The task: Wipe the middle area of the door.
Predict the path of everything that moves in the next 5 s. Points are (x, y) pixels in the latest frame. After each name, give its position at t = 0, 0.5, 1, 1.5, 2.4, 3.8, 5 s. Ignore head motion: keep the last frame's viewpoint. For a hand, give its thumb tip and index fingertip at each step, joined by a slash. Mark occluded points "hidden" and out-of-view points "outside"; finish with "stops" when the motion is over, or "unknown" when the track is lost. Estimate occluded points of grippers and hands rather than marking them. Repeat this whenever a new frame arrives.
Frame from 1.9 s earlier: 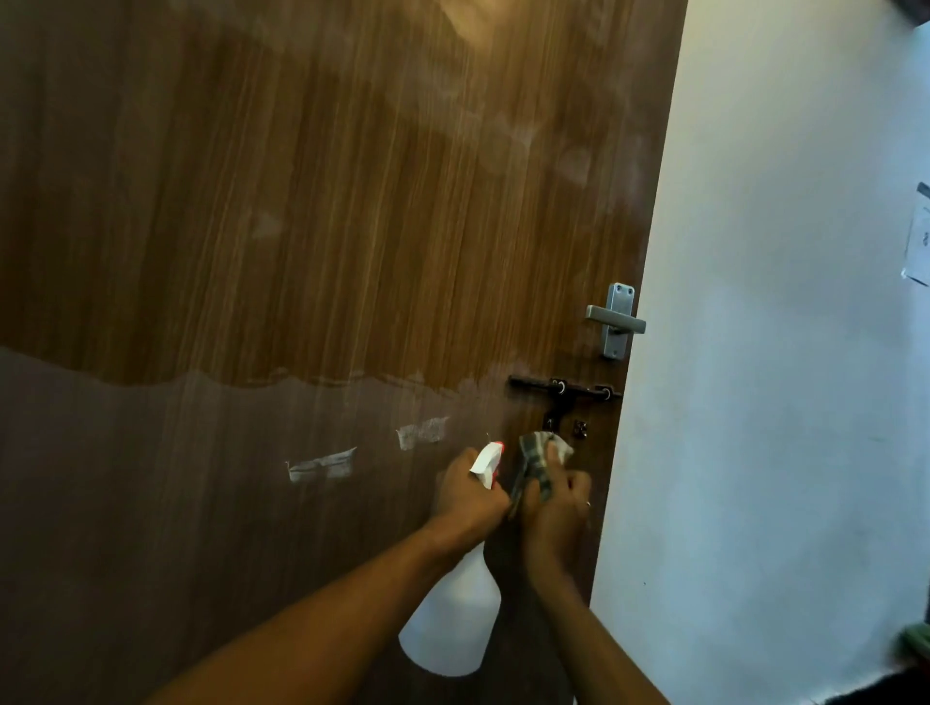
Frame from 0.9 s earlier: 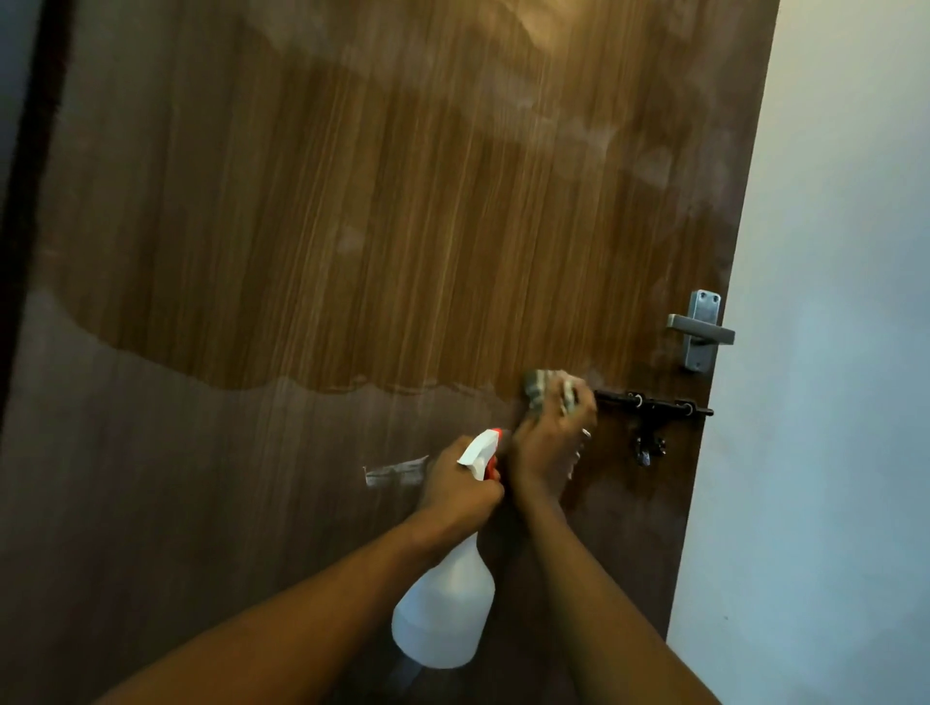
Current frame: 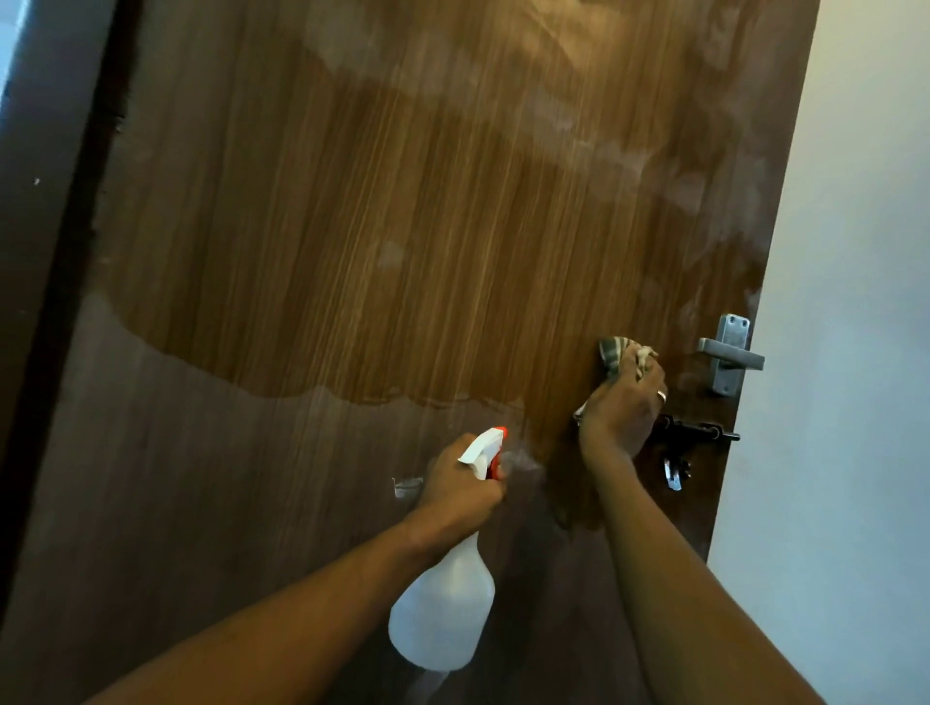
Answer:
white spray bottle with red nozzle: (450, 576) (436, 602) (361, 625) (291, 588) (145, 565) outside outside
striped cleaning cloth: (622, 362) (573, 418) (507, 406) (481, 401) (391, 416) (68, 324) (97, 514)
left hand: (506, 474)/(483, 431) (487, 499)/(471, 455) (413, 514)/(404, 462) (349, 476)/(344, 440) (220, 447)/(212, 408) outside (1, 590)/(32, 511)
right hand: (615, 378)/(636, 349) (552, 437)/(579, 395) (487, 429)/(515, 381) (464, 424)/(497, 381) (376, 445)/(393, 395) (76, 347)/(39, 289) (110, 515)/(84, 474)

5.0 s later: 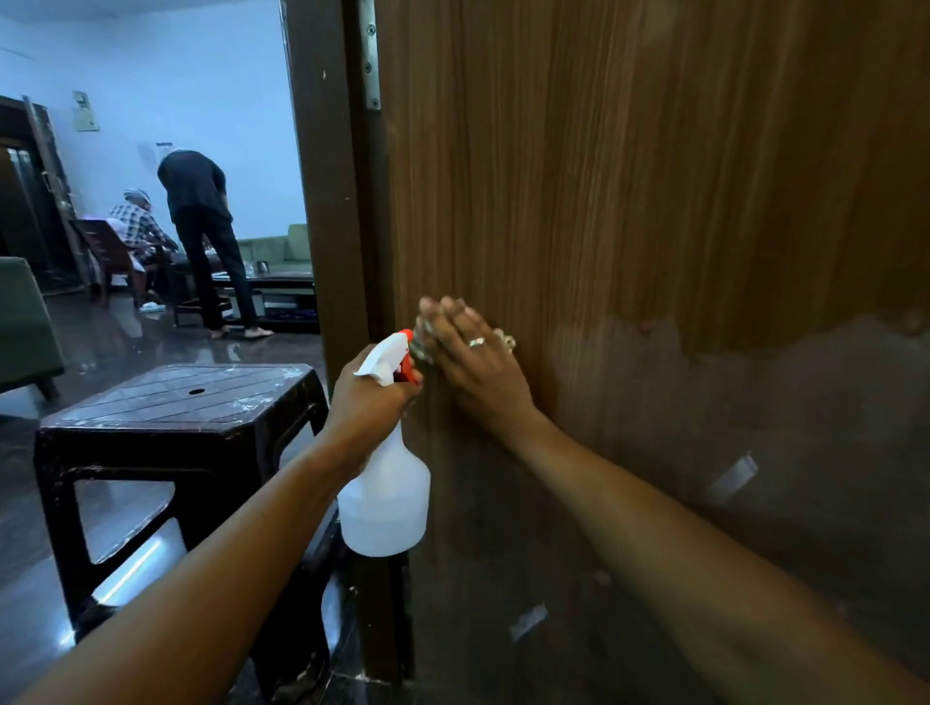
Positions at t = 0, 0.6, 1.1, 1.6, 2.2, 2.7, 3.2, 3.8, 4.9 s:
white spray bottle with red nozzle: (385, 470) (462, 485) (503, 488) (563, 481) (598, 492) (645, 495) (672, 485) (767, 499) (908, 504)
striped cleaning cloth: (440, 345) (540, 381) (593, 348) (695, 329) (809, 352) (886, 367) (906, 333) (887, 333) outside
left hand: (413, 389)/(409, 338) (496, 401)/(488, 353) (540, 400)/(532, 352) (606, 395)/(597, 350) (643, 413)/(640, 372) (699, 419)/(692, 371) (730, 412)/(722, 366) (830, 422)/(807, 373) outside/(921, 371)
right hand: (447, 345)/(424, 315) (550, 389)/(533, 354) (600, 367)/(600, 323) (684, 353)/(713, 301) (797, 378)/(816, 326) (864, 364)/(893, 346) (870, 341)/(920, 300) (881, 363)/(903, 318) outside

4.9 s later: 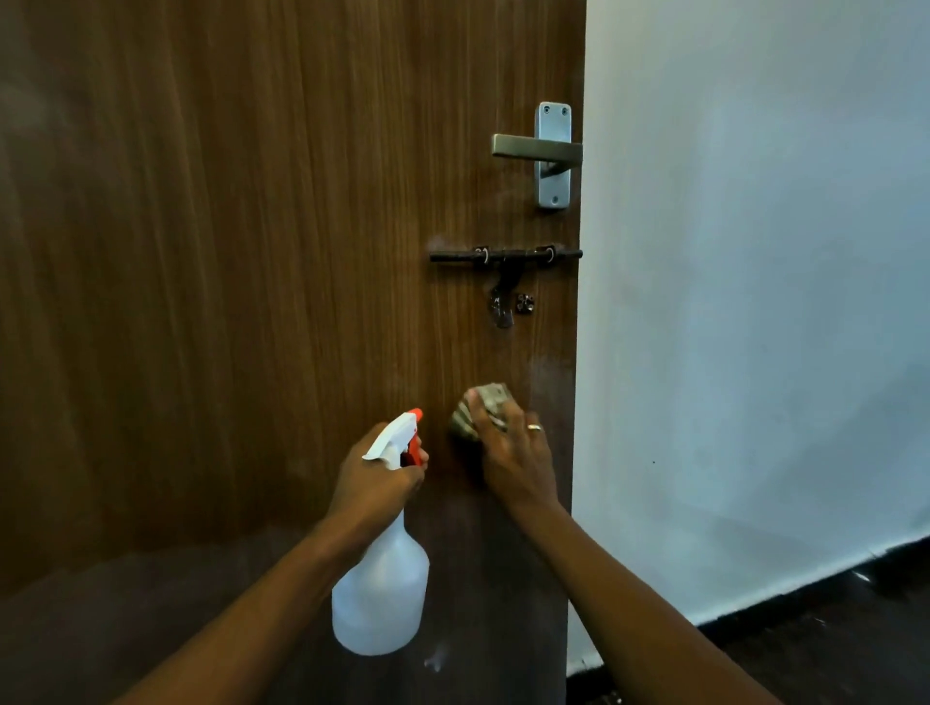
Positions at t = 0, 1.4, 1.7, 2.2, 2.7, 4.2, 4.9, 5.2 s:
white spray bottle with red nozzle: (384, 558) (431, 702) (411, 681) outside outside outside outside outside
striped cleaning cloth: (480, 411) (543, 489) (525, 446) (455, 496) (411, 491) (260, 549) (227, 599) (112, 563)
left hand: (420, 469)/(402, 427) (465, 607)/(460, 567) (440, 586)/(424, 534) (367, 617)/(352, 569) (296, 626)/(280, 578) (180, 668)/(179, 605) (67, 675)/(65, 619) outside
right hand: (480, 440)/(472, 400) (535, 506)/(545, 470) (513, 461)/(531, 428) (442, 503)/(464, 482) (405, 508)/(415, 472) (266, 582)/(253, 532) (244, 631)/(217, 581) (109, 593)/(113, 534)

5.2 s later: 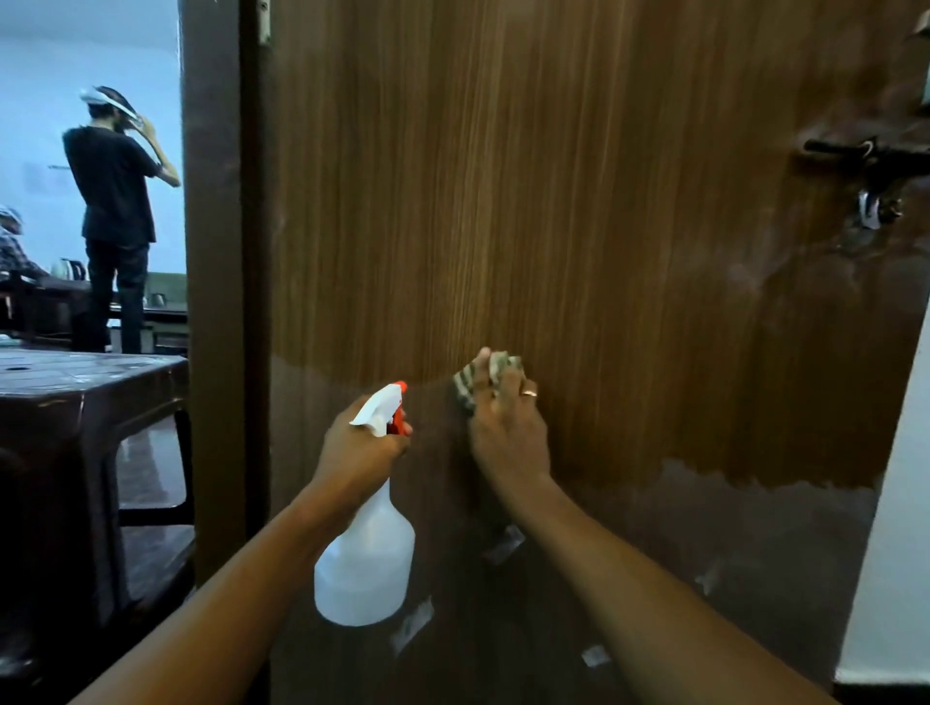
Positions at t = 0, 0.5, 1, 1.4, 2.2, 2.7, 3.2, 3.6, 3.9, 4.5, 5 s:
white spray bottle with red nozzle: (368, 531) (324, 526) (279, 536) (225, 544) (171, 558) (209, 589) (273, 583) (340, 595) (397, 602) (465, 616) (498, 625)
striped cleaning cloth: (485, 379) (430, 382) (380, 380) (344, 364) (319, 504) (331, 540) (394, 523) (445, 462) (542, 496) (598, 502) (635, 526)
left hand: (405, 434)/(394, 395) (359, 433)/(349, 392) (316, 446)/(302, 399) (271, 447)/(257, 400) (216, 460)/(208, 416) (259, 496)/(259, 444) (315, 497)/(320, 446) (381, 511)/(390, 458) (431, 521)/(437, 479) (493, 534)/(489, 487) (521, 551)/(517, 498)
right hand: (479, 404)/(491, 355) (413, 414)/(427, 361) (371, 421)/(375, 363) (346, 393)/(343, 340) (317, 533)/(292, 501) (324, 573)/(295, 533) (392, 558)/(371, 515) (446, 481)/(440, 440) (540, 521)/(544, 469) (591, 534)/(608, 475) (619, 545)/(635, 503)

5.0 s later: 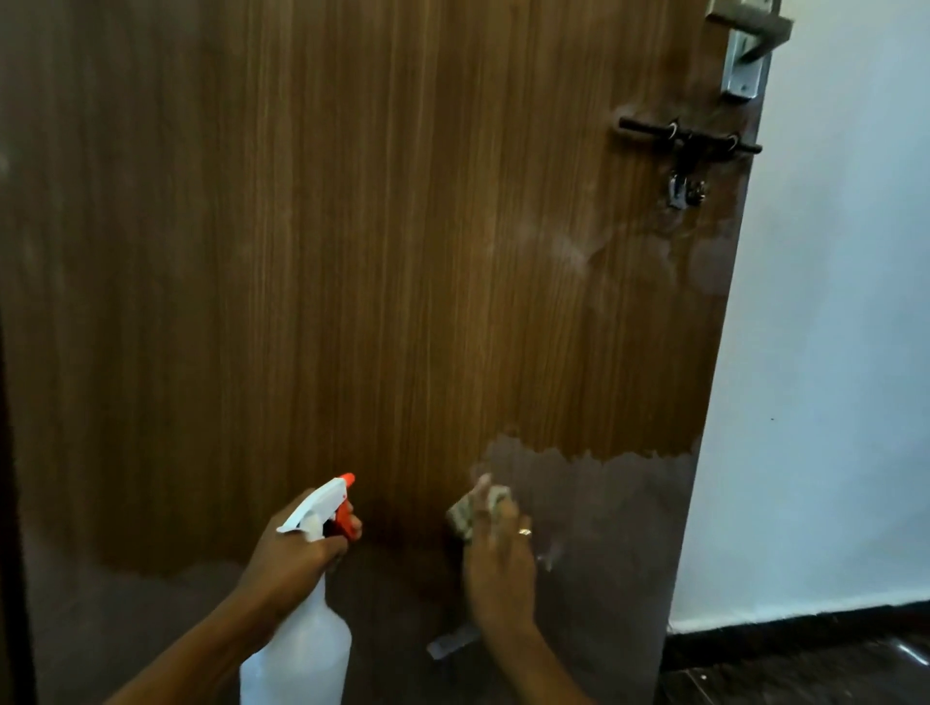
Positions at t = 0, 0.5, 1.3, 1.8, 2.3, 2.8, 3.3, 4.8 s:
white spray bottle with red nozzle: (301, 640) (357, 652) (432, 659) (456, 679) (482, 689) outside outside outside
striped cleaning cloth: (477, 512) (536, 505) (582, 455) (609, 457) (637, 459) (680, 549) (634, 602) (537, 552)
left hand: (339, 553)/(342, 494) (399, 558)/(392, 503) (466, 572)/(473, 531) (492, 593)/(492, 562) (512, 604)/(514, 573) (579, 681)/(576, 659) (550, 684)/(547, 656) (433, 682)/(435, 618)
right hand: (459, 533)/(477, 488) (510, 526)/(561, 473) (554, 476)/(606, 431) unknown

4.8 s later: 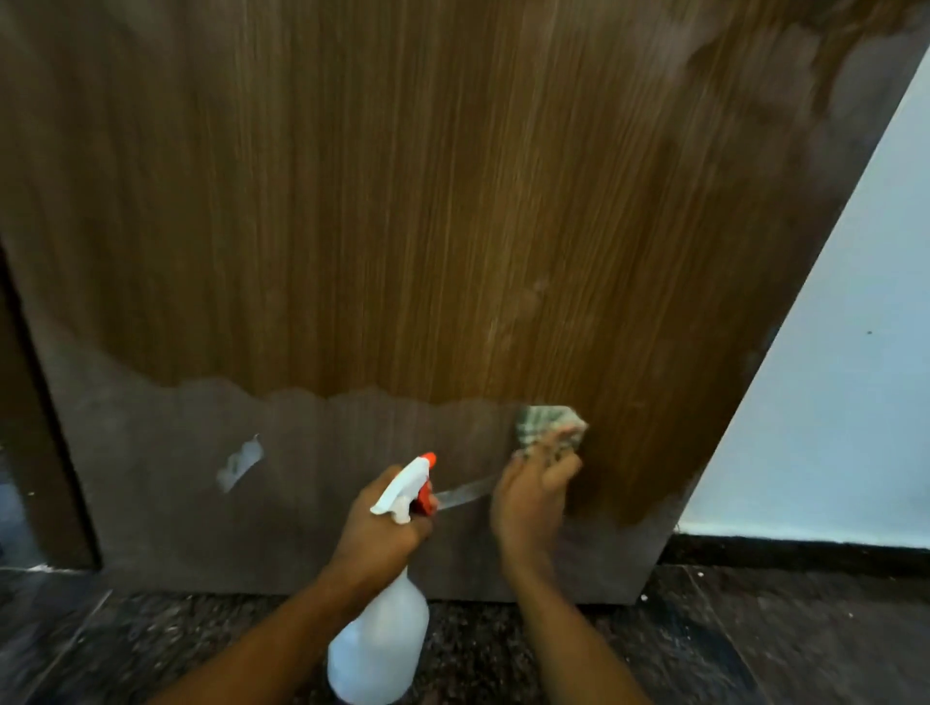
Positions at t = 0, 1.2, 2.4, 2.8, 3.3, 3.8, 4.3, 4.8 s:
white spray bottle with red nozzle: (382, 611) (219, 595) (79, 641) (21, 649) outside outside outside outside
striped cleaning cloth: (549, 430) (424, 445) (334, 464) (224, 439) (160, 399) (43, 333) outside (203, 557)
left hand: (420, 524)/(429, 470) (274, 498)/(270, 456) (155, 531)/(149, 483) (102, 540)/(93, 483) (41, 550)/(49, 503) outside outside outside/(1, 575)
right hand: (510, 462)/(554, 435) (408, 481)/(449, 436) (330, 506)/(354, 445) (237, 467)/(243, 416) (176, 425)/(174, 375) (74, 360)/(36, 302) (29, 270)/outside (230, 580)/(191, 531)

